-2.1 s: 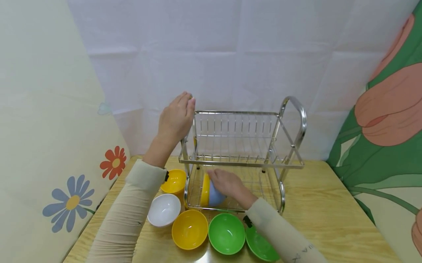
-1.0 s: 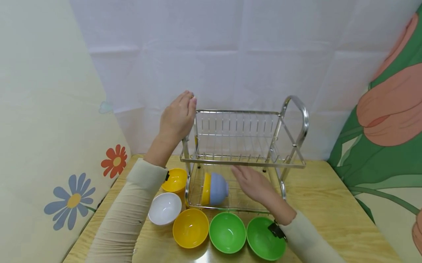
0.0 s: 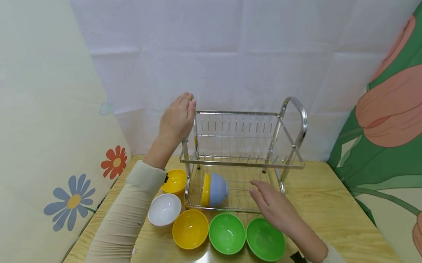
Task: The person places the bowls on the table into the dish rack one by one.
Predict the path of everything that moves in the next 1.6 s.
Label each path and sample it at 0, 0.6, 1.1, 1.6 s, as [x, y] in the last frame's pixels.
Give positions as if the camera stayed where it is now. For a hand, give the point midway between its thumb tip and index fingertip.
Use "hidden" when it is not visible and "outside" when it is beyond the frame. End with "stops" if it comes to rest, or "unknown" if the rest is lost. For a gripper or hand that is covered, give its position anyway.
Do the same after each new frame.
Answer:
right hand: [252, 186] [260, 211] [265, 223] [267, 232]

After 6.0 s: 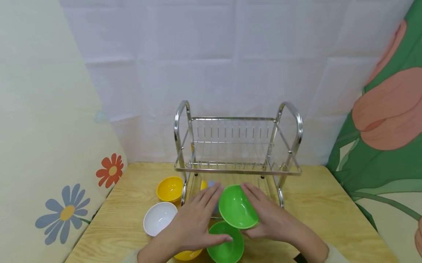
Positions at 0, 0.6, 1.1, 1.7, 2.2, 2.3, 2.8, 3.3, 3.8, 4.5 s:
green bowl: [239, 207] [231, 210] [228, 212] [226, 207] [230, 205] [230, 204] [232, 204] [231, 205] [239, 193] hidden
left hand: [229, 214] [228, 212] [227, 213] [224, 208] [227, 208] [228, 207] [231, 208] [230, 209] [204, 207] unknown
right hand: [244, 209] [237, 212] [233, 214] [237, 200] [243, 185] [241, 185] [239, 188] [239, 187] [245, 184] unknown

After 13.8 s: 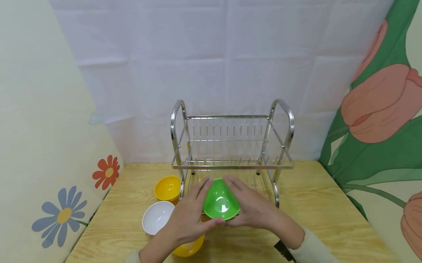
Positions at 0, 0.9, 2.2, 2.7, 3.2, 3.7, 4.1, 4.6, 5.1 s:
green bowl: [222, 199] [221, 198] [228, 196] [234, 194] [243, 191] [246, 190] [243, 191] [239, 194] [237, 197]
left hand: [220, 200] [221, 200] [229, 200] [217, 201] [182, 187] [159, 155] [163, 136] [177, 122] [187, 113]
right hand: [222, 202] [225, 199] [234, 179] [239, 178] [247, 176] [247, 175] [241, 175] [237, 178] [233, 181]

